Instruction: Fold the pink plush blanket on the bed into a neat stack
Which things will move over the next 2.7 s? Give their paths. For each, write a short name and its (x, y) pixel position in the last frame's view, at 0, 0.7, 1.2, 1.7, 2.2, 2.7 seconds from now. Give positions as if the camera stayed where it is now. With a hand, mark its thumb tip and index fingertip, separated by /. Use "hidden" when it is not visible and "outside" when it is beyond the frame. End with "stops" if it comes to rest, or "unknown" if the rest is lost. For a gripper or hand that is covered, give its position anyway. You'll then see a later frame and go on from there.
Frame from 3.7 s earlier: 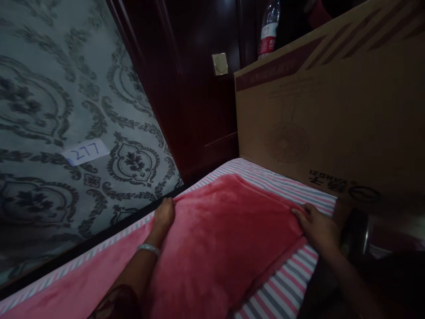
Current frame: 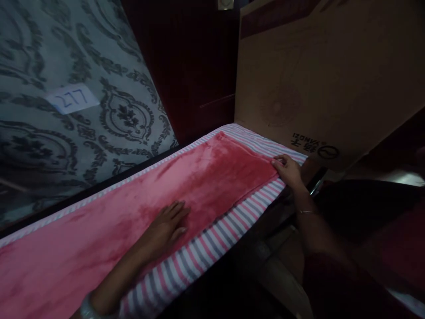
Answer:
pink plush blanket: (116, 235) (121, 244) (140, 233) (134, 240) (142, 223) (161, 209)
left hand: (185, 227)/(191, 209) (105, 218)/(114, 210) (108, 199)/(111, 202) (109, 196)/(112, 199) (128, 182)/(129, 188) (157, 165)/(156, 170)
right hand: (273, 161)/(274, 159) (222, 163)/(217, 162) (170, 169)/(168, 167) (175, 162)/(172, 162) (211, 143)/(214, 138) (222, 137)/(227, 137)

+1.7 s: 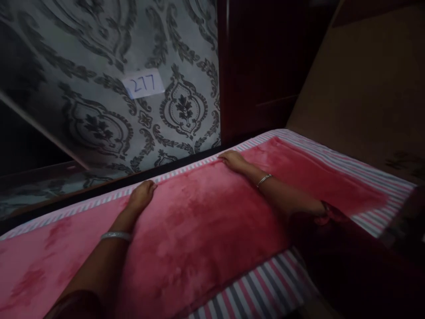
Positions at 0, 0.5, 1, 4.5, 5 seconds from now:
pink plush blanket: (176, 237) (185, 221) (203, 209) hidden (189, 226)
left hand: (155, 185)/(155, 188) (175, 173)/(173, 180) (203, 161)/(199, 166) unknown
right hand: (222, 160)/(217, 159) (265, 145)/(267, 140) (275, 140)/(279, 141) unknown

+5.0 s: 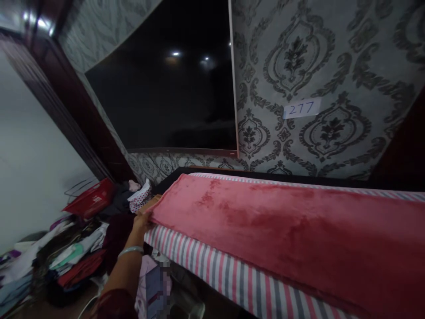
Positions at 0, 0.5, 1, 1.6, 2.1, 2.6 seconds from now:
pink plush blanket: (296, 230) (292, 229) (277, 229) (264, 222) (263, 217) (275, 219)
left hand: (149, 205)/(148, 207) (228, 195)/(225, 185) (223, 184)/(220, 179) (200, 176)/(196, 178) (197, 173)/(194, 177) (208, 168)/(206, 168)

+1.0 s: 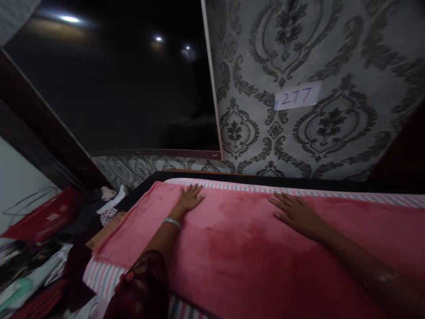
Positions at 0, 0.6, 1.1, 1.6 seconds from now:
pink plush blanket: (272, 253) (256, 241) (255, 236) (270, 238)
left hand: (205, 194)/(203, 186) (178, 185)/(175, 186) (176, 179)/(172, 184) (188, 174)/(187, 173)
right hand: (275, 214)/(269, 199) (278, 218)/(271, 201) (283, 221)/(275, 201) (271, 208)/(268, 192)

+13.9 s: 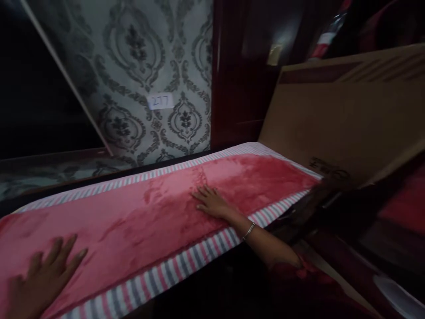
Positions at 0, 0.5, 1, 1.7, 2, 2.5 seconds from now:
pink plush blanket: (163, 211) (163, 211) (189, 194) (203, 183) (202, 184) (200, 185)
right hand: (198, 205)/(195, 191) (230, 194)/(230, 184) (284, 161)/(287, 154) (285, 159)/(284, 161) unknown

